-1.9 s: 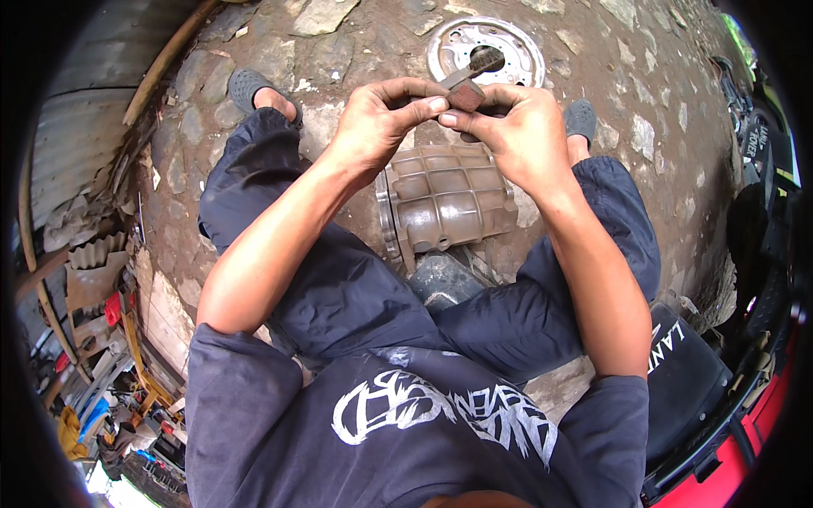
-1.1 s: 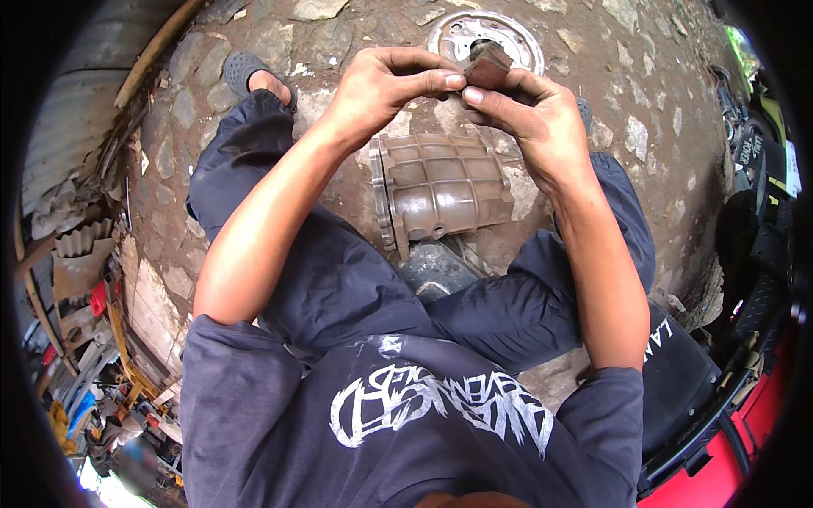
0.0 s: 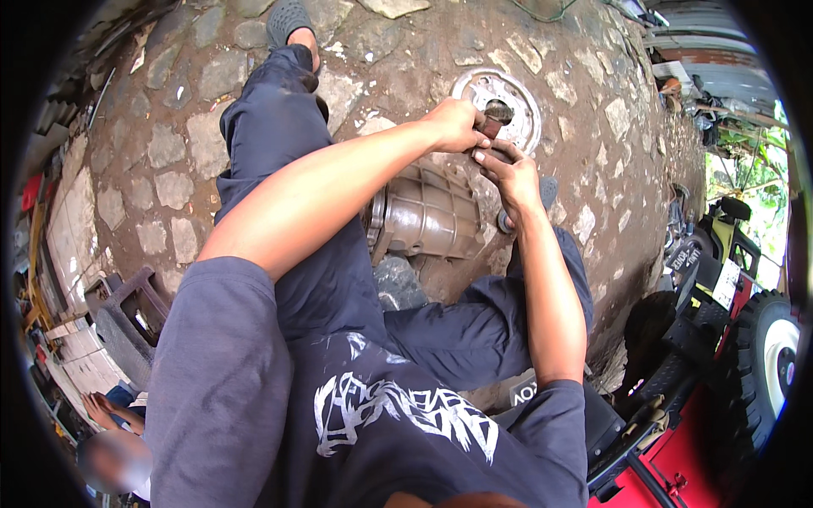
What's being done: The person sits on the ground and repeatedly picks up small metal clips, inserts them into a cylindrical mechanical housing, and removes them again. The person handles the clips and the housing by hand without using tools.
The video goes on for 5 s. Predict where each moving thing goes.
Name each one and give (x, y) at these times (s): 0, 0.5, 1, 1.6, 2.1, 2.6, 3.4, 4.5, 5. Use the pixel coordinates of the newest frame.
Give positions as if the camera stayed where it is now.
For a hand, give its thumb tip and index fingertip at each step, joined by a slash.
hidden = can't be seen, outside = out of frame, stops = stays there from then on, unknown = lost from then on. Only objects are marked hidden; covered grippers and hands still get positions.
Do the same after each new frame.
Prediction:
small folded brown sandpaper strip: (489, 130) (512, 114) (538, 116) (560, 118) (566, 131) (556, 141) (547, 140) (528, 159) (495, 178)
left hand: (485, 146)/(483, 133) (515, 101)/(502, 104) (527, 110)/(522, 106) (531, 98)/(532, 83) (535, 122)/(541, 109) (527, 145)/(537, 122) (534, 139)/(534, 131) (518, 155)/(510, 155) (487, 180)/(487, 173)
right hand: (481, 156)/(485, 142) (515, 127)/(518, 117) (540, 129)/(542, 114) (549, 127)/(560, 105) (558, 139)/(569, 111) (557, 154)/(564, 131) (557, 147)/(556, 140) (546, 166)/(534, 150) (505, 184)/(506, 170)

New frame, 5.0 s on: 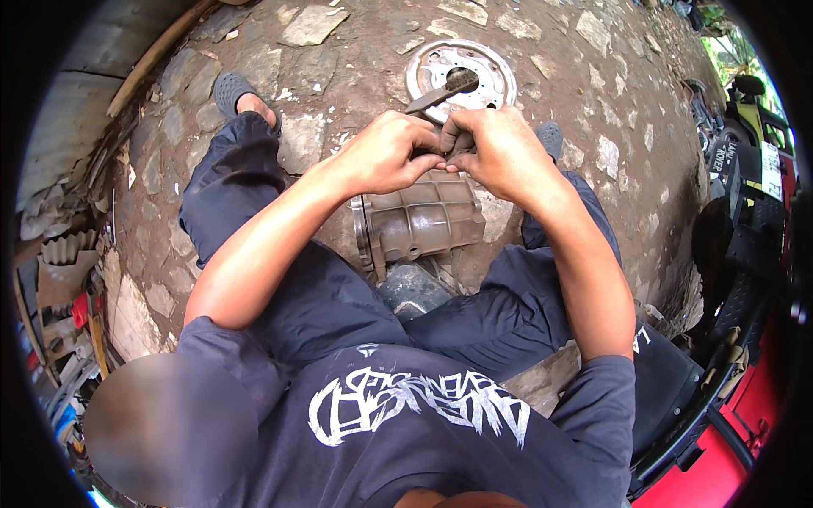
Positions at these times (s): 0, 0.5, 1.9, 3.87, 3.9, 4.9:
small folded brown sandpaper strip: (447, 157) (452, 139) (448, 95) (433, 191) (433, 189) (422, 182)
left hand: (440, 163)/(439, 155) (443, 146)/(442, 131) (439, 100)/(442, 76) (382, 187)/(361, 186) (383, 187)/(361, 186) (376, 187)/(353, 180)
right hand: (459, 159)/(453, 144) (461, 149)/(458, 123) (450, 110)/(454, 86) (432, 199)/(429, 187) (431, 198)/(428, 187) (420, 194)/(423, 182)

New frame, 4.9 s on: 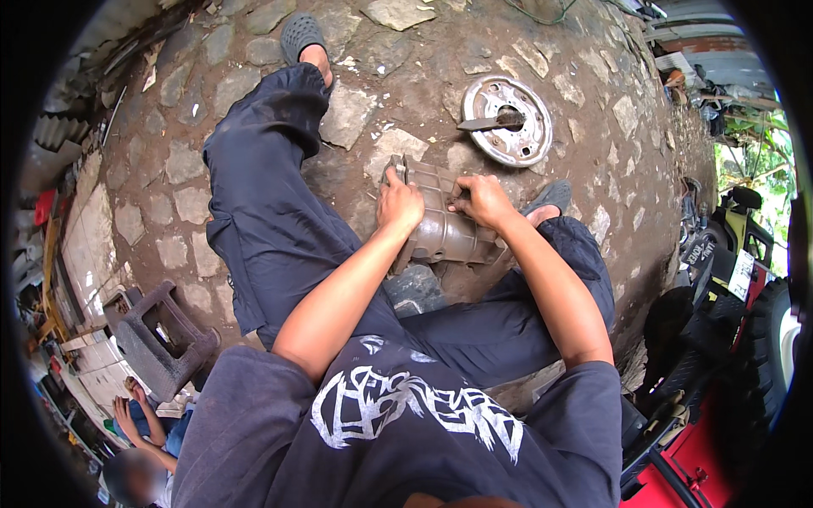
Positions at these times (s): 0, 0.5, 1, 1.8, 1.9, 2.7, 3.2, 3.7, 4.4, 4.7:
small folded brown sandpaper strip: (456, 194) (451, 187) (443, 195) (443, 192) (444, 190) (430, 188) (430, 184) (428, 185) (439, 179) (432, 181)
right hand: (451, 205)/(456, 195) (448, 197)/(453, 188) (440, 196)/(442, 187) (444, 200)/(443, 192) (443, 196)/(443, 188) (427, 199)/(430, 187) (423, 195)/(429, 181) (426, 188)/(431, 178) (440, 182)/(436, 170) (427, 186)/(429, 174)

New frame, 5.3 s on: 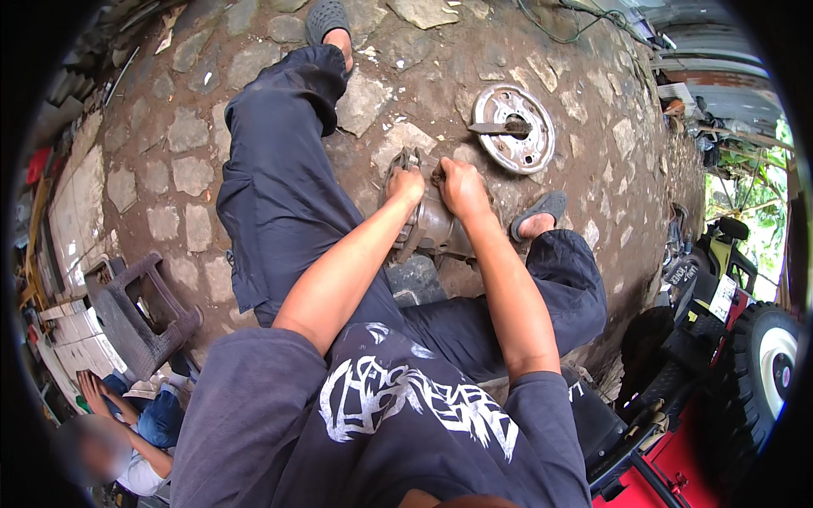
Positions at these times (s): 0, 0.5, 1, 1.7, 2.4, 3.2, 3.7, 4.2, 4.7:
small folded brown sandpaper strip: (440, 177) (456, 180) (545, 211) (527, 162) (529, 122) (539, 142) (547, 135) (542, 153) (481, 177)
left hand: (415, 165)/(399, 170) (420, 160)/(402, 160) (536, 220)/(543, 196) (522, 157)/(518, 145) (516, 102)/(514, 103) (544, 122)/(527, 147) (541, 119)/(528, 146) (543, 136)/(507, 164) (398, 158)/(389, 157)
right hand: (445, 178)/(447, 169) (451, 187)/(460, 178) (543, 216)/(553, 204) (529, 172)/(528, 160) (528, 131)/(545, 116) (554, 153)/(546, 143) (545, 144)/(545, 130) (537, 160)/(537, 155) (478, 182)/(479, 176)

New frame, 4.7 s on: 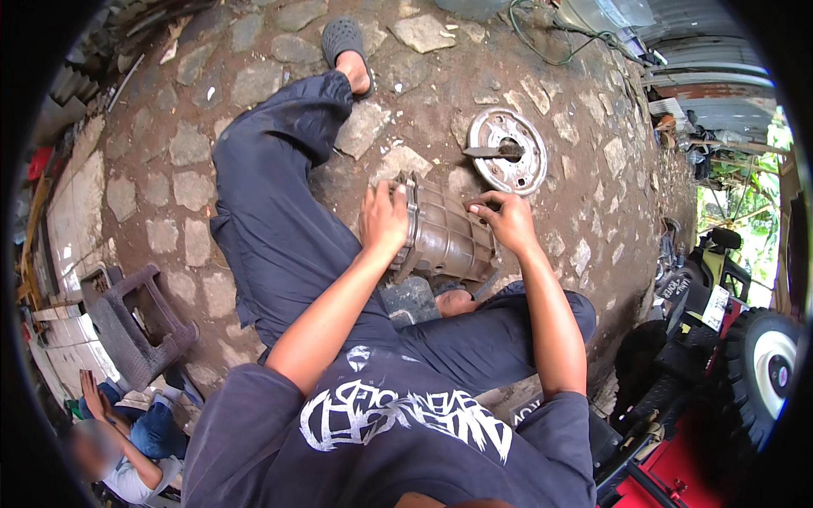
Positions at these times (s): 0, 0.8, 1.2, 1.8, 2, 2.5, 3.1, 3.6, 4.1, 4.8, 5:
small folded brown sandpaper strip: (475, 203) (452, 219) (457, 222) (444, 218) (445, 218) (444, 216) (433, 203) (438, 194) (420, 196) (418, 198) (420, 189)
ribbed cylindrical metal housing: (445, 234) (443, 245) (443, 245) (444, 247) (442, 247) (443, 246) (437, 244) (429, 242) stops
left hand: (397, 184)/(388, 183) (413, 200)/(399, 210) (414, 199)/(399, 208) (414, 200)/(400, 208) (412, 198)/(398, 206) (411, 198)/(398, 194) (404, 197)/(384, 186) (400, 195)/(397, 200) (397, 186)/(390, 198) stops
right hand: (473, 208)/(473, 202) (447, 223)/(450, 215) (451, 227)/(451, 219) (442, 227)/(444, 220) (440, 225)/(442, 219) (440, 225)/(442, 217) (431, 210)/(436, 202) (436, 201)/(442, 190) (418, 201)/(418, 194) stops

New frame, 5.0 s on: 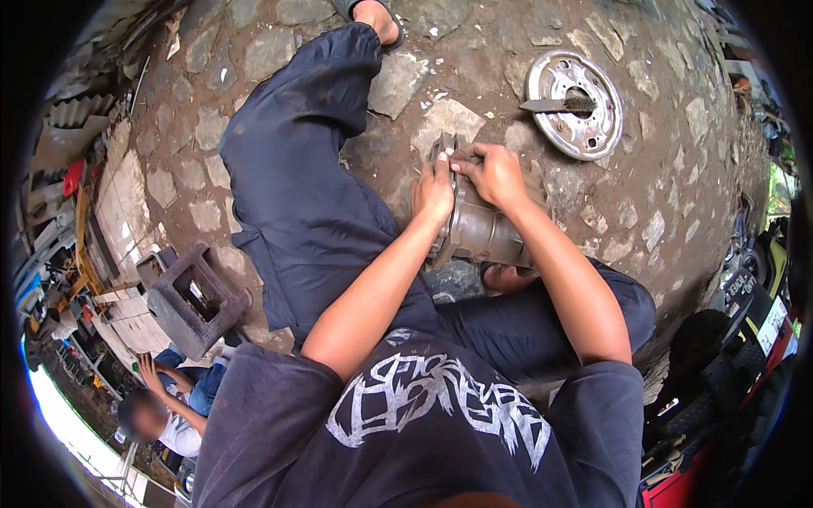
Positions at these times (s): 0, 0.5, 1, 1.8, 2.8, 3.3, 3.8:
small folded brown sandpaper strip: (464, 156) (462, 166) (471, 157) (461, 136) (515, 148) (626, 192) (619, 222)
ribbed cylindrical metal housing: (479, 218) (481, 218) (487, 216) (485, 210) (493, 202) (503, 240) (503, 240)
left hand: (439, 154)/(439, 166) (440, 156)/(438, 167) (436, 154)/(439, 165) (444, 157)/(445, 165) (445, 152)/(444, 161) (501, 191)/(488, 161) (577, 249)/(589, 194)
right hand: (454, 170)/(460, 159) (453, 177)/(460, 166) (464, 170)/(467, 163) (450, 143)/(465, 138) (501, 158)/(514, 144) (626, 212)/(622, 184) (634, 242)/(627, 220)

